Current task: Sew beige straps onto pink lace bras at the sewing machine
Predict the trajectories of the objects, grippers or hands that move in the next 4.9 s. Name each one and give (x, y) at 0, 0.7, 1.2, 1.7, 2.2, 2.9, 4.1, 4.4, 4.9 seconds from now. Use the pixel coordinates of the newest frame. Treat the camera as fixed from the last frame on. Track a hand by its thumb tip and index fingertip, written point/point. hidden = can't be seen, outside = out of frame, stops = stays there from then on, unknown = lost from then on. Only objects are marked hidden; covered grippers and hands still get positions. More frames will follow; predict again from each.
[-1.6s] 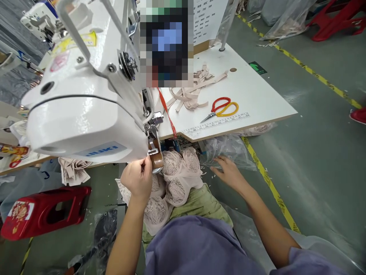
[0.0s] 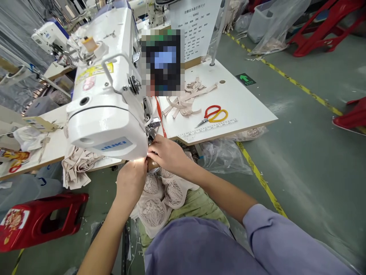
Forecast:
left hand: (144, 161)/(145, 160) (147, 157)/(148, 165) (146, 157)/(147, 169) (147, 158)/(148, 170) (147, 157)/(148, 169) (147, 158)/(148, 166) (147, 157)/(148, 169) (147, 157)/(149, 168) (148, 157)/(147, 161)
right hand: (148, 152)/(150, 156) (169, 161)/(166, 160) (171, 160)/(169, 160) (171, 161)/(169, 161) (168, 160)/(164, 159) (155, 154)/(148, 152) (155, 154)/(149, 153) (155, 154)/(148, 153) (154, 153)/(150, 155)

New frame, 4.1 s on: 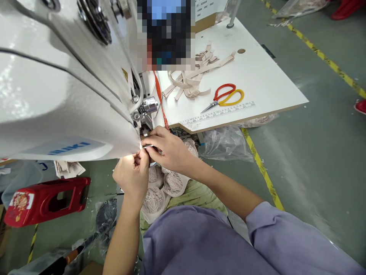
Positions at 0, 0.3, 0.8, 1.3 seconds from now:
left hand: (140, 150)/(142, 163) (141, 150)/(143, 162) (142, 150)/(142, 154) (142, 152)/(142, 152)

